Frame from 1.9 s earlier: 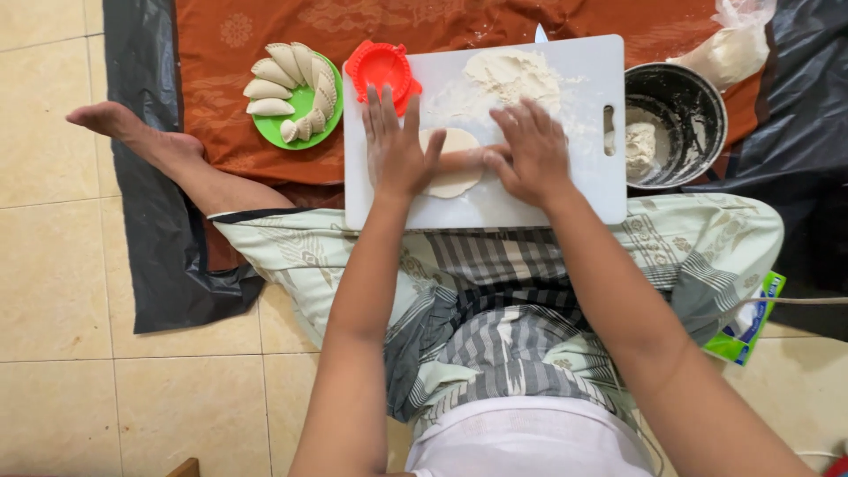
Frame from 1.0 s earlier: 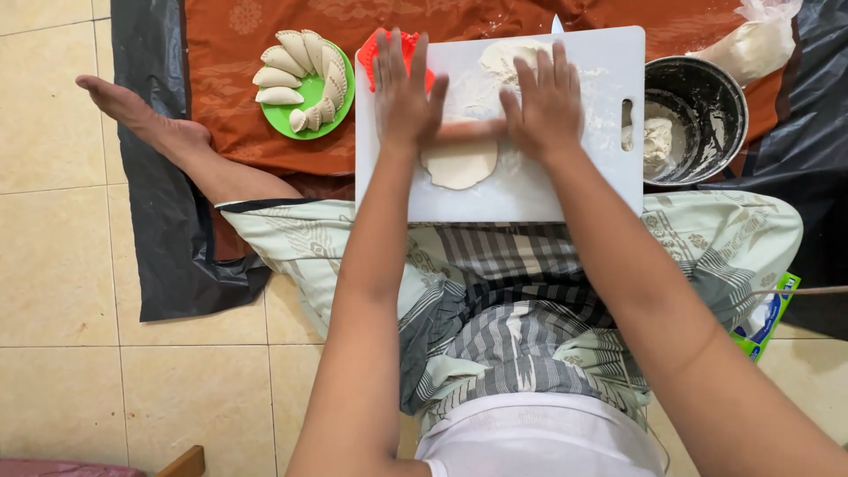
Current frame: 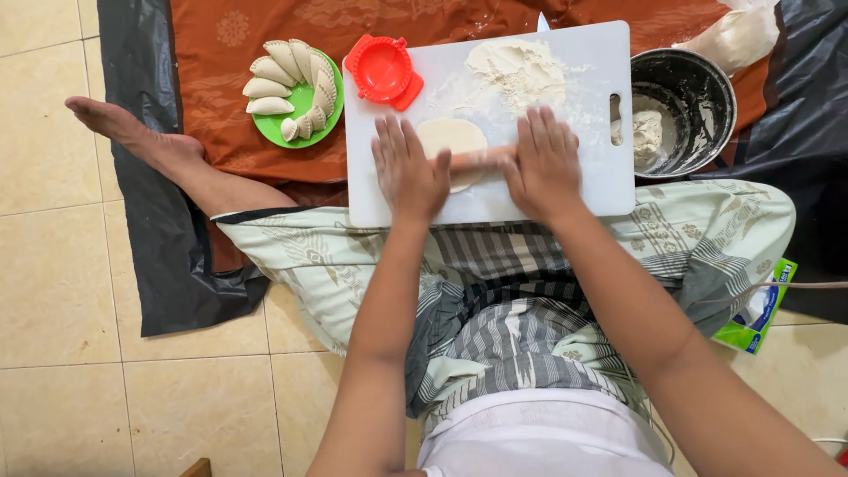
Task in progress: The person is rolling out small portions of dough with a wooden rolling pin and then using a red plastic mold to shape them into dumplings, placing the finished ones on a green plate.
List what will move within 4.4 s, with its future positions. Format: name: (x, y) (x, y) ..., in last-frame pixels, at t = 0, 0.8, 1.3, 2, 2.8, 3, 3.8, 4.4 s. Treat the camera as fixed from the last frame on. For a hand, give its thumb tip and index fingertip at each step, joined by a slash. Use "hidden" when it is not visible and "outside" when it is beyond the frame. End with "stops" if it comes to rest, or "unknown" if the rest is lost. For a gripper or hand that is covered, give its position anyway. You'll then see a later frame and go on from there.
wooden rolling pin: (478, 159) (467, 127) (499, 127) (528, 72) stops
red plastic dumpling mold: (383, 72) (383, 72) (383, 72) (383, 72) (385, 107) (377, 124) (456, 144) (476, 152)
dumpling dough piece: (450, 150) (454, 157) (447, 164) (464, 148) (454, 157) (456, 162) (484, 143) (481, 143)
left hand: (452, 152)/(406, 121) (435, 76)/(403, 48) (384, 170)/(372, 145) (481, 172)/(456, 141) (415, 150)/(404, 126) (403, 153)/(395, 140) (459, 143)/(474, 125) (466, 145)/(444, 118)
right hand: (497, 157)/(520, 119) (498, 80)/(519, 39) (546, 141)/(543, 120) (529, 138)/(534, 114) (469, 145)/(482, 120) (474, 148)/(483, 141) (518, 140)/(512, 129) (513, 139)/(531, 107)

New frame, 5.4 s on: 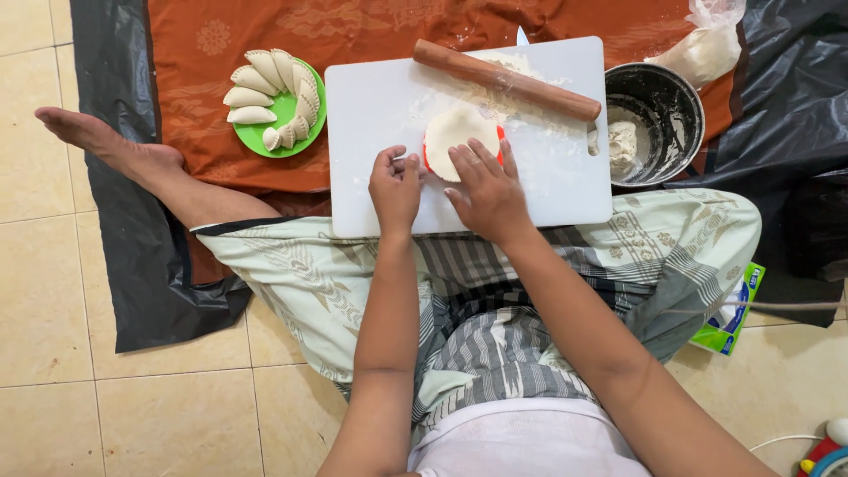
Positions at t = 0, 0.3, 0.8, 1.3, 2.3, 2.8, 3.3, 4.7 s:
red plastic dumpling mold: (464, 147) (464, 149) (461, 162) (467, 173) (480, 167) (491, 158) (490, 159) (476, 160)
dumpling dough piece: (461, 142) (460, 142) (454, 163) (458, 185) (464, 187) (468, 177) (468, 173) (464, 165)
left hand: (413, 159)/(406, 152) (411, 162)/(405, 153) (440, 177)/(417, 151) (447, 176)/(421, 150) (461, 171)/(452, 162) (465, 157)/(452, 153) (462, 158)/(446, 150) (464, 180)/(424, 130)
right hand: (445, 186)/(449, 149) (446, 193)/(445, 156) (470, 166)/(496, 117) (469, 166)/(473, 134) (467, 170)/(485, 136) (473, 158)/(491, 126) (476, 156)/(493, 129) (478, 178)/(497, 121)

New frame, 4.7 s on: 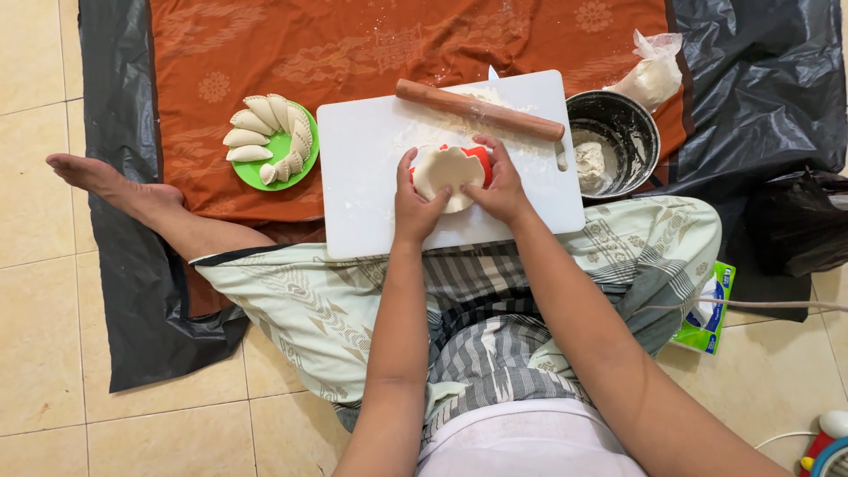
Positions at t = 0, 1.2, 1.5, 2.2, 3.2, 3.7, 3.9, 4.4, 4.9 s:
dumpling dough piece: (448, 178) (450, 182) (448, 183) (454, 194) (453, 197) (449, 188) (448, 185) stops
left hand: (449, 191)/(411, 148) (441, 179)/(428, 165) (442, 181)/(428, 166) (455, 186)/(444, 179) (452, 180)/(443, 174) (441, 173)/(431, 166) (441, 179)/(423, 158) (451, 194)/(418, 147) (411, 181)/(403, 151)
right hand: (462, 189)/(475, 138) (479, 158)/(474, 147) (462, 174)/(472, 150) (455, 178)/(472, 167) (462, 175)/(473, 167) (465, 173)/(473, 151) (464, 177)/(479, 143) (467, 194)/(477, 139) (477, 184)/(480, 141)

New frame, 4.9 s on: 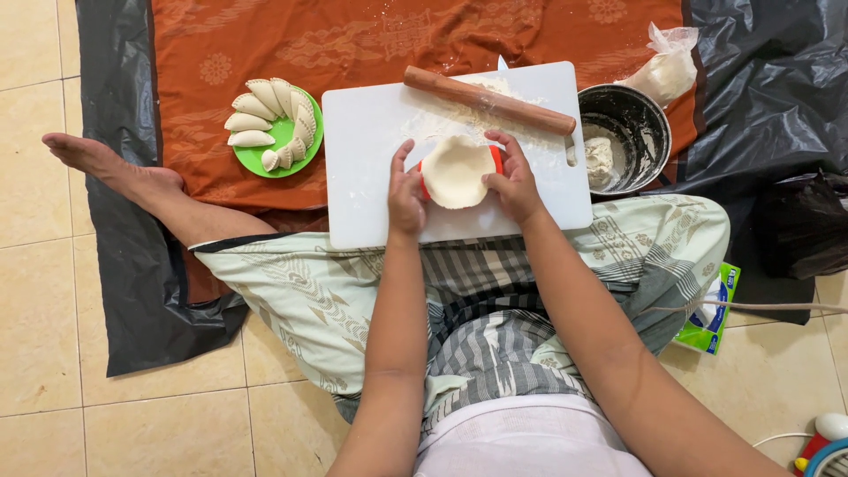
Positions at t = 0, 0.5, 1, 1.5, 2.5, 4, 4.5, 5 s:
red plastic dumpling mold: (460, 171) (461, 163) (460, 161) (462, 158) (460, 179) (475, 183) (444, 172) (445, 174)
left hand: (416, 173)/(408, 142) (452, 189)/(420, 139) (426, 172)/(408, 142) (417, 171)/(413, 143) (482, 205)/(459, 169) (482, 205)/(468, 173) (463, 190)/(442, 164) (465, 193)/(443, 166)
right hand: (484, 177)/(488, 134) (474, 188)/(489, 130) (487, 170)/(493, 132) (496, 161)/(502, 125) (494, 133)/(467, 160) (472, 165)/(476, 126) (517, 131)/(528, 118) (473, 164)/(462, 154)

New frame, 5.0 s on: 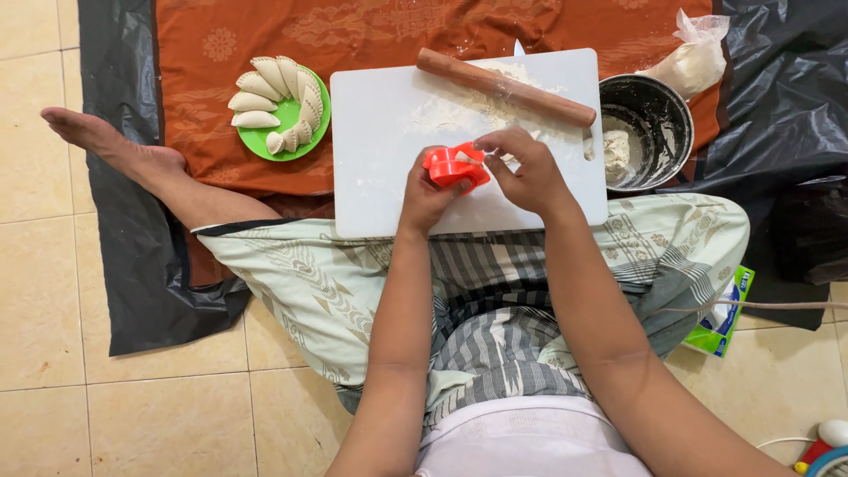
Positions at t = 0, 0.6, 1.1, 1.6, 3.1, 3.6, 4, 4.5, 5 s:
red plastic dumpling mold: (456, 166) (455, 181) (443, 167) (429, 156) (427, 158) (432, 168) (451, 160) (451, 158) (458, 162)
scrap of excess dough: (521, 135) (527, 143) (527, 143) (527, 143) (519, 148) (519, 155) stops
left hand: (476, 186)/(454, 156) (468, 190)/(454, 167) (446, 167)/(439, 154) (423, 154)/(418, 144) (427, 160)/(414, 147) (428, 168)/(423, 135) (450, 168)/(416, 132) (414, 163)/(399, 144) (455, 160)/(427, 146)
right hand: (487, 157)/(475, 146) (490, 198)/(464, 158) (467, 199)/(459, 152) (453, 192)/(456, 155) (508, 146)/(515, 135) (493, 157)/(499, 140) (465, 177)/(473, 180) (479, 171)/(488, 179) (464, 188)/(478, 192)

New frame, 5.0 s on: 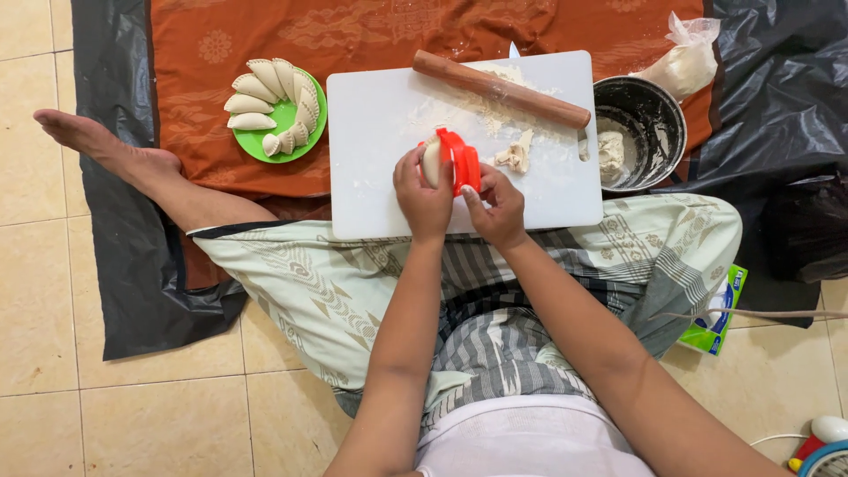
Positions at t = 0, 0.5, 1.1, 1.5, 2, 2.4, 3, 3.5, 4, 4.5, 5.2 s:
red plastic dumpling mold: (456, 163) (444, 159) (437, 178) (429, 185) stops
dumpling dough piece: (432, 162) (402, 164) (275, 160) (254, 157) (258, 155) (262, 154) (267, 152) (267, 152) (277, 161) (269, 147) (264, 145)
left hand: (453, 160)/(425, 148) (409, 170)/(397, 159) (287, 161)/(270, 166) (261, 160)/(244, 163) (254, 157)/(255, 153) (259, 149)/(261, 151) (253, 175)/(244, 172) (262, 177)/(253, 176) (265, 146)/(254, 150) (250, 157)/(248, 153) (251, 159)/(247, 158)
right hand: (462, 188)/(475, 192) (459, 174)/(472, 180) (466, 181)/(476, 186) (454, 186)/(465, 189) (447, 185)/(456, 187) (446, 183)/(456, 184) (448, 182)/(457, 184) stops

